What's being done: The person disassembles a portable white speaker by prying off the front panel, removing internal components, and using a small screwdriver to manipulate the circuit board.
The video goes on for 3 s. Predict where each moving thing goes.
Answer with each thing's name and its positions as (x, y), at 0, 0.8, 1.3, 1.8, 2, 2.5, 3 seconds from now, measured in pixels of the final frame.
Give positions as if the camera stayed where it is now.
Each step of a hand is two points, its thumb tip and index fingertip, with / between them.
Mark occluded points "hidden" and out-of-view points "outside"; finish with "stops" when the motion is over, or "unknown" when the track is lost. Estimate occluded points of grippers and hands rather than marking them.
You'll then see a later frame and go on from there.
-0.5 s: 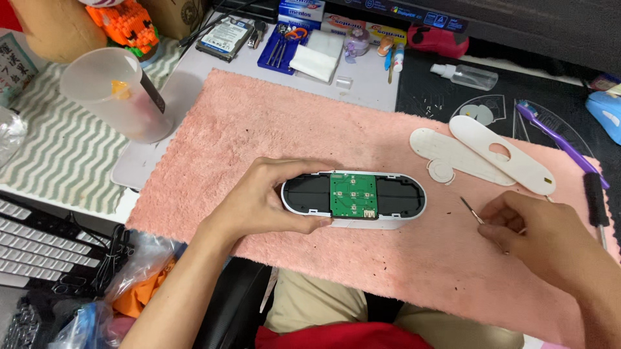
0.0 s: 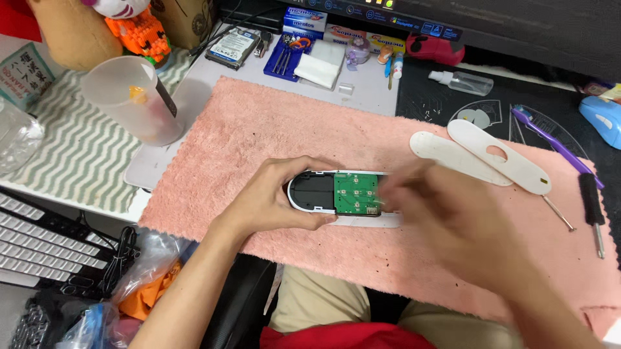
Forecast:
small thin metal screwdriver: (406, 183) (346, 195) (343, 190) (341, 193) (336, 195) (346, 187) (484, 208)
left hand: (329, 218)/(340, 176) (322, 220)/(337, 177) (322, 221)/(337, 181) (322, 221)/(338, 177) (318, 222)/(338, 182) (332, 225)/(341, 176) (356, 233)/(366, 168)
right hand: (398, 193)/(385, 200) (345, 205)/(340, 207) (341, 200)/(338, 204) (339, 201)/(339, 206) (344, 204)/(334, 209) (336, 204)/(337, 204) (492, 227)/(480, 212)

